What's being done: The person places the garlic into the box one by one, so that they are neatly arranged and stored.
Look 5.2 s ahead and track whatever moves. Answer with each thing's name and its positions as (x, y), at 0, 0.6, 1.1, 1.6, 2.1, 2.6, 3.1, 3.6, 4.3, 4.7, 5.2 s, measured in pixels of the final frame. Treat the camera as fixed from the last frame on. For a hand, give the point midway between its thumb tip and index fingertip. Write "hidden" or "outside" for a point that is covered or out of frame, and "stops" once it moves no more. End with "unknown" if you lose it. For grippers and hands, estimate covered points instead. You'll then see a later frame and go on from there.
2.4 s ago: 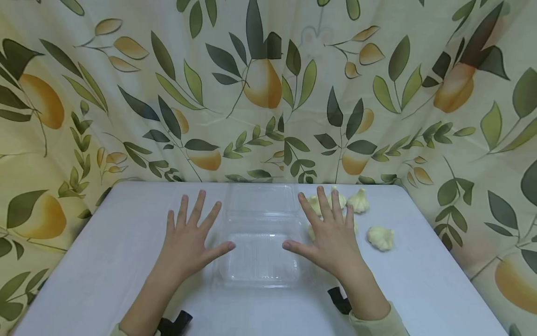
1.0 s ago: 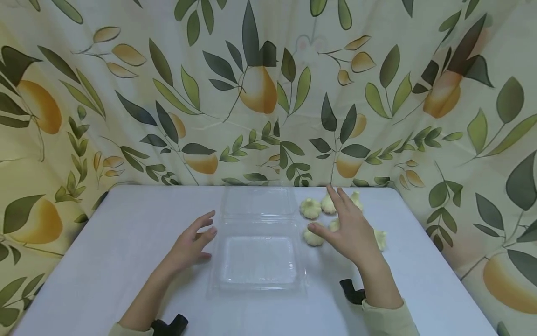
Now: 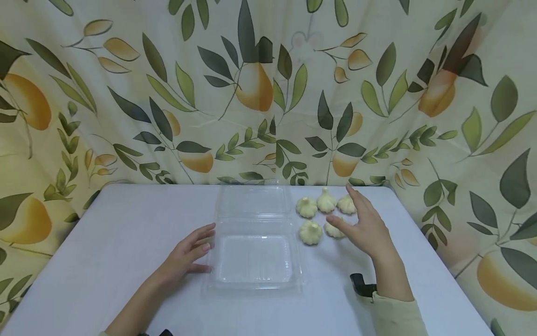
left hand: (221, 235) (226, 246) stops
right hand: (346, 199) (362, 198) (373, 196) (389, 206) (384, 210) (385, 213) (381, 219) (377, 227) stops

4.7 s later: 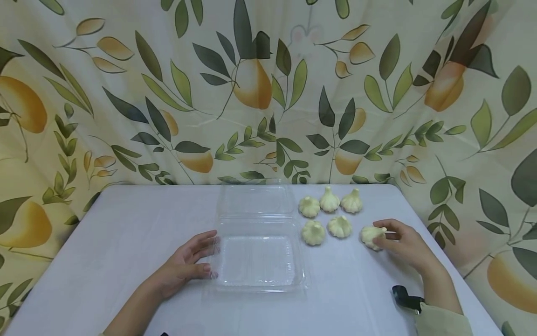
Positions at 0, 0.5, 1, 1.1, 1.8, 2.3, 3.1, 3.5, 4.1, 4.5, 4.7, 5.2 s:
white garlic bulb: (373, 238) (372, 235) (371, 233) (370, 233) (366, 231) (363, 231) (358, 225) (356, 223) (353, 221) (348, 223) (347, 223) (340, 224)
right hand: (381, 232) (380, 230) (378, 226) (377, 226) (373, 224) (370, 224) (367, 221) (366, 220) (361, 219) (356, 220) (354, 221) (349, 222)

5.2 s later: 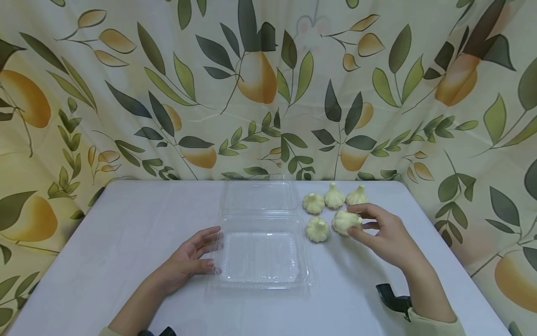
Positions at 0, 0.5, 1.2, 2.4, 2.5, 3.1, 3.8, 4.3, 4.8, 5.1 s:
white garlic bulb: (346, 222) (341, 223) (329, 224) (281, 216) (279, 216) (267, 218) (259, 220) (253, 220) (249, 221) (244, 221)
right hand: (355, 220) (350, 222) (338, 223) (291, 214) (289, 214) (277, 216) (268, 219) (263, 219) (257, 219) (253, 220)

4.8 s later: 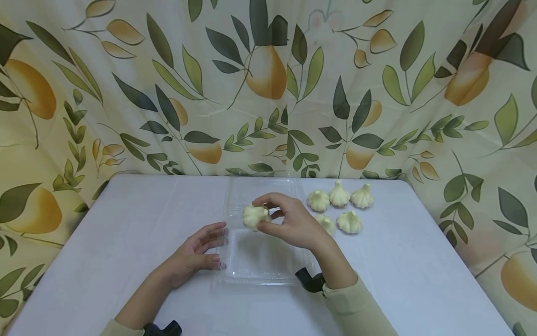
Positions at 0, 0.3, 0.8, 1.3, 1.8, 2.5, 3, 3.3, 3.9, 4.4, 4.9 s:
white garlic bulb: (256, 217) (251, 218) (245, 221) (243, 225) (240, 237) stops
right hand: (265, 216) (260, 216) (253, 220) (251, 223) (248, 237) (249, 234) (251, 232) (257, 226) (292, 210) (318, 207) (345, 207)

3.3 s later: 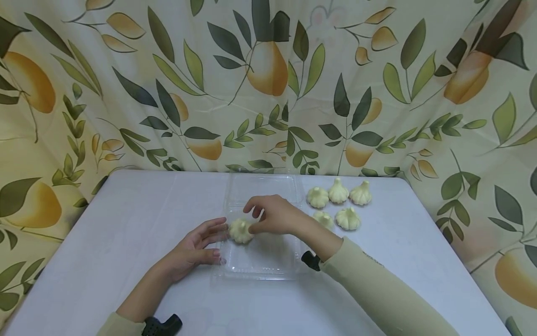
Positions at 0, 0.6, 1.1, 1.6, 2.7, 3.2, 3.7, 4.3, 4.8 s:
right hand: (257, 222) (292, 207) (317, 204) (344, 204) (357, 209) (354, 212) stops

